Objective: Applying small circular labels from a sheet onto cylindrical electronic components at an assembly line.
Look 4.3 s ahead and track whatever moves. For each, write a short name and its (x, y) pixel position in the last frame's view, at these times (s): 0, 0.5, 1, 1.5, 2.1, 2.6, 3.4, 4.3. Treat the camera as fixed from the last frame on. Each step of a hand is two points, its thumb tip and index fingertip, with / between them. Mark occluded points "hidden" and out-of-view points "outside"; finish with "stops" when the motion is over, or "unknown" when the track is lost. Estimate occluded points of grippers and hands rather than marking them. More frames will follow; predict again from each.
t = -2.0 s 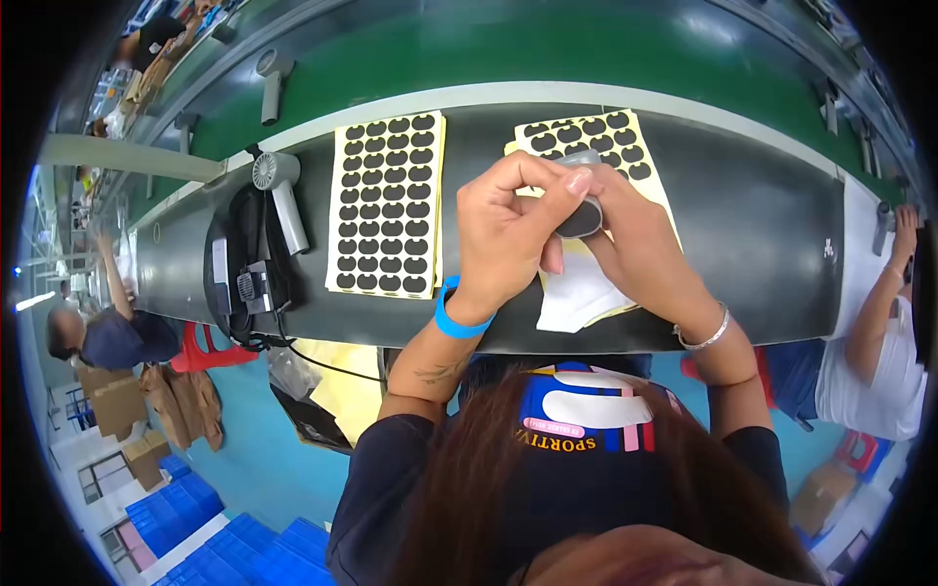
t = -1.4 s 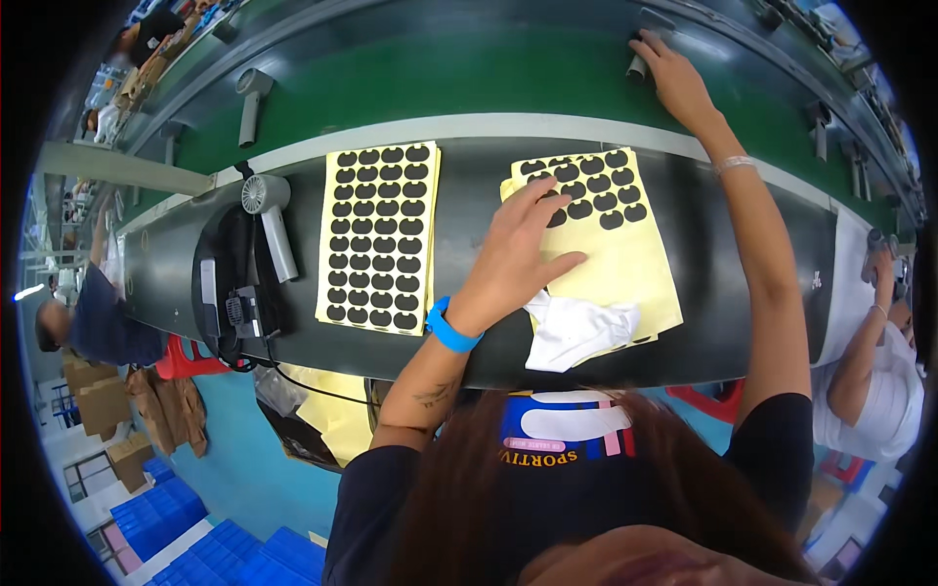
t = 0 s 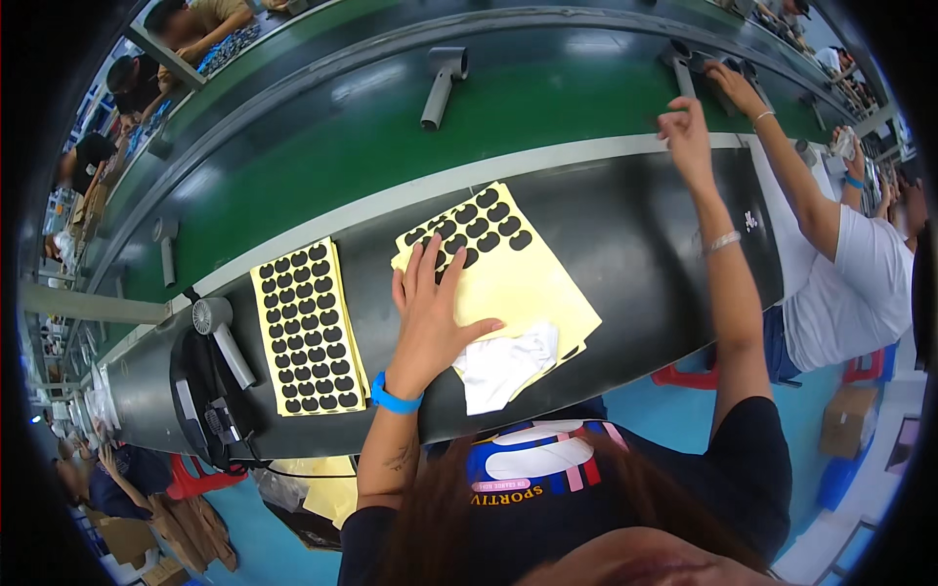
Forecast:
grey hair-dryer-shaped housing: (680, 69) (680, 69) (680, 69) (680, 69) (665, 64) (434, 341) (434, 355) (454, 337)
black round label: hidden hidden (546, 166) (641, 97) (702, 59) (574, 157) (499, 348) (513, 349)
right hand: (661, 117)/(667, 104) (654, 102)/(671, 78) (568, 175)/(565, 165) (659, 112)/(680, 84) (685, 80)/(715, 60) (501, 257)/(561, 183) (517, 347)/(539, 294) (530, 348)/(558, 290)

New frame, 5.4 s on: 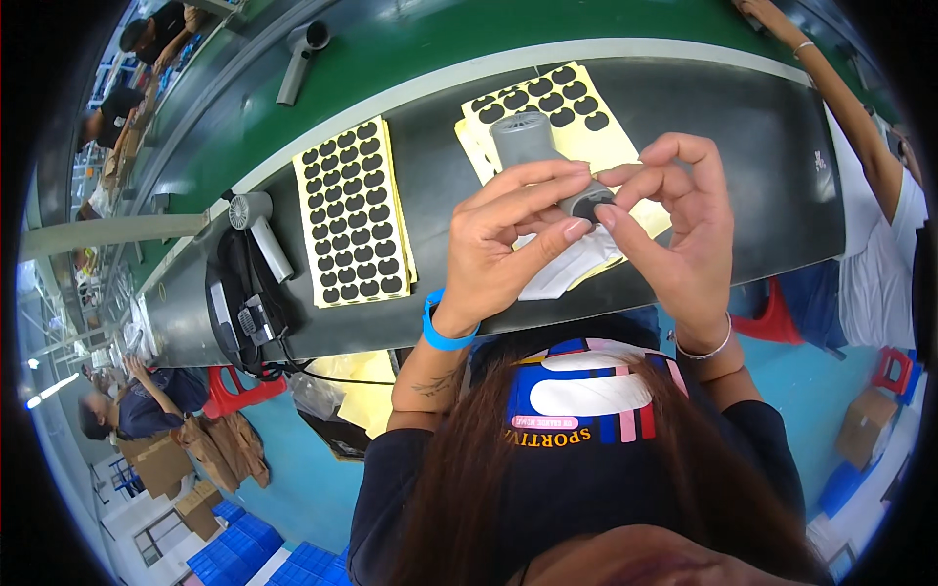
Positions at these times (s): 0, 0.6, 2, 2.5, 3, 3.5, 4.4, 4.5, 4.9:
grey hair-dryer-shaped housing: (544, 158) (541, 161) (539, 162) (543, 162) (542, 160) (540, 160) (534, 162) (532, 163) (519, 166)
left hand: (579, 227)/(584, 178) (564, 212)/(579, 176) (566, 212)/(585, 183) (562, 217)/(586, 186) (575, 226)/(587, 187) (577, 222)/(585, 186) (581, 219)/(589, 193) (579, 219)/(587, 193) (553, 211)/(558, 180)

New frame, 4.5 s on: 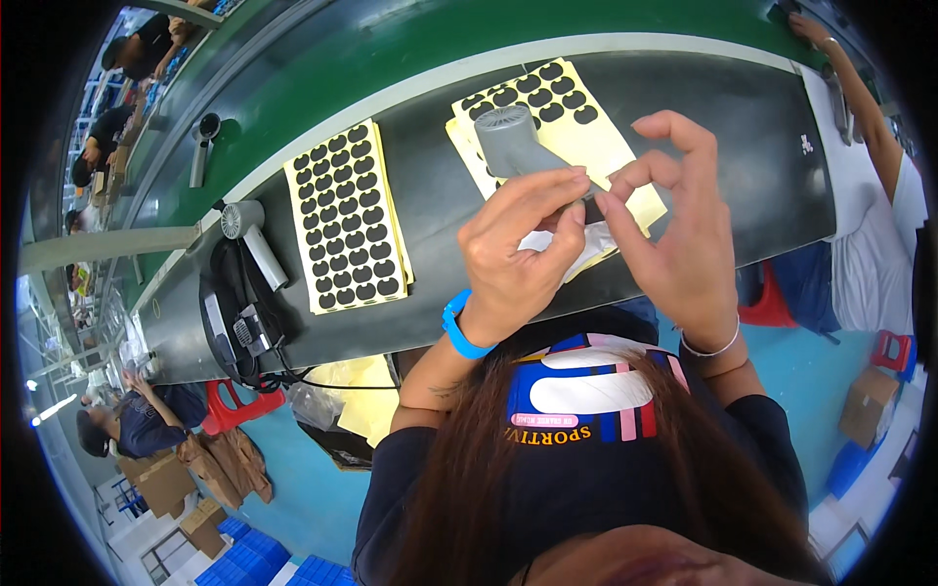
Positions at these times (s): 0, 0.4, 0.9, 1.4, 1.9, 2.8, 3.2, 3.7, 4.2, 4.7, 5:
grey hair-dryer-shaped housing: (528, 154) (478, 170) (463, 164) (459, 162) (449, 162) (440, 164) (441, 166) (444, 168) (464, 116) outside outside
black round label: (591, 209) (574, 197) (574, 192) (578, 187) (572, 185) (568, 186) (566, 189) (539, 177) (551, 174) (609, 25) hidden
left hand: (575, 210)/(583, 183) (550, 201)/(554, 171) (558, 202)/(553, 167) (568, 210)/(556, 168) (562, 206)/(551, 170) (562, 207)/(551, 170) (553, 207)/(547, 171) (551, 192)/(529, 151) (529, 145)/(558, 129) (521, 176)/(490, 116) (547, 201)/(502, 132)
right hand: (613, 200)/(645, 133) (628, 176)/(635, 153) (594, 197)/(611, 184) (595, 197)/(612, 182) (588, 186)/(599, 173) (587, 183)/(595, 167) (603, 162)/(609, 124) (553, 180)/(521, 144) (554, 178)/(522, 137) (633, 20)/outside (655, 4)/outside

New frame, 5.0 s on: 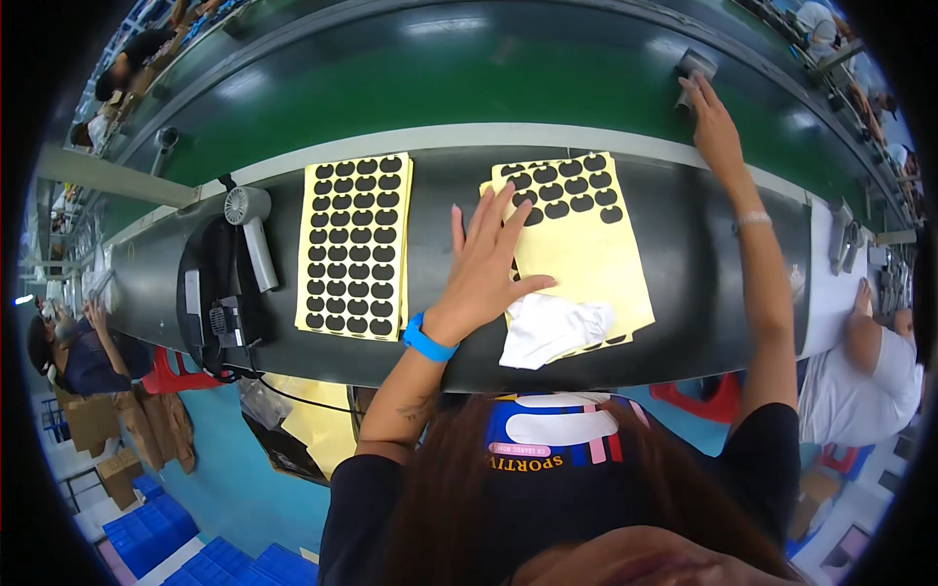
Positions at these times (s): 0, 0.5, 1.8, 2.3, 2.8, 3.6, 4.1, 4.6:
grey hair-dryer-shaped housing: (692, 76) (668, 74) stops
black round label: (611, 214) (610, 220) hidden (676, 201) (672, 202) (673, 199) (670, 188) (681, 174)
left hand: (550, 281)/(528, 205) (548, 286)/(539, 213) (551, 286)/(545, 219) (538, 283)/(530, 217) (536, 284)/(531, 219) (542, 286)/(535, 219) (546, 284)/(540, 217) (575, 288)/(584, 209)
right hand: (701, 114)/(686, 86) (618, 225)/(621, 213) (700, 199)/(708, 188) (666, 206)/(671, 200) (663, 209)/(668, 204) (668, 208)/(675, 203) (663, 209)/(675, 189) (652, 204)/(674, 173)

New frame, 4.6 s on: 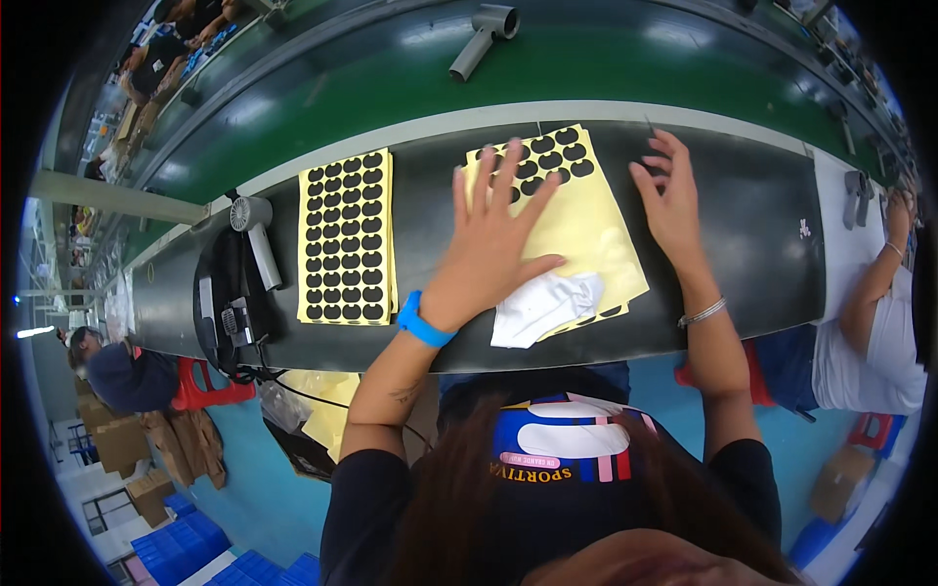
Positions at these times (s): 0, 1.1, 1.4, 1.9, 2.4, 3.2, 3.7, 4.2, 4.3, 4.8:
grey hair-dryer-shaped housing: hidden hidden hidden hidden hidden (751, 72) (751, 72) (746, 65) (742, 64) (575, 202)
black round label: (649, 126) (589, 120) (588, 120) (596, 122) (591, 131) (599, 129) (707, 75) (781, 64) (776, 36) (663, 114)
left hand: (562, 260)/(558, 177) (603, 266)/(628, 227) (598, 258)/(625, 234) (600, 255)/(617, 234) (598, 261)/(612, 242) (610, 261)/(619, 251) (597, 260)/(606, 250) (600, 265)/(610, 252) (601, 259)/(614, 244) (596, 227)/(567, 185)
right hand: (635, 168)/(653, 133) (613, 182)/(599, 133) (614, 184)/(599, 132) (607, 188)/(606, 136) (605, 192)/(604, 138) (611, 188)/(611, 140) (698, 101)/(713, 82) (759, 88)/(784, 72) (753, 74)/(783, 53) (572, 220)/(657, 137)

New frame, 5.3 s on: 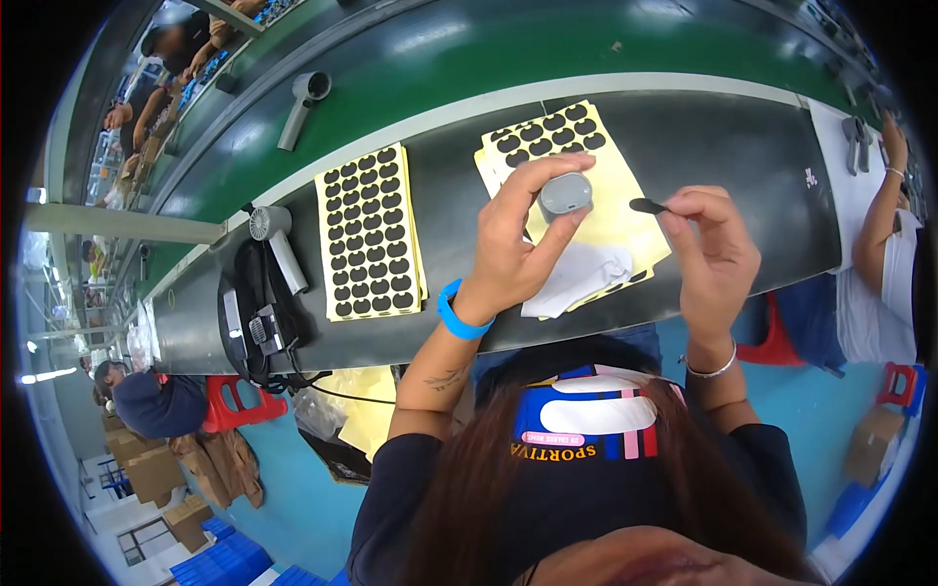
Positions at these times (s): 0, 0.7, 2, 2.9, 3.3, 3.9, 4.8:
grey hair-dryer-shaped housing: (566, 198) (527, 180) (596, 191) stops
black round label: (646, 205) (635, 230) (621, 244) (619, 245) (623, 247) (623, 248) (628, 254)
left hand: (577, 211)/(570, 164) (534, 218)/(499, 147) (609, 272)/(615, 208) (611, 269)/(616, 211) (614, 272)/(619, 211) (612, 263)/(618, 221) (613, 261)/(622, 229)
right hand: (660, 219)/(670, 203) (653, 241)/(658, 230) (644, 247)/(670, 199) (641, 248)/(668, 200) (644, 246)/(675, 200) (644, 249)/(673, 204) (649, 250)/(673, 211)

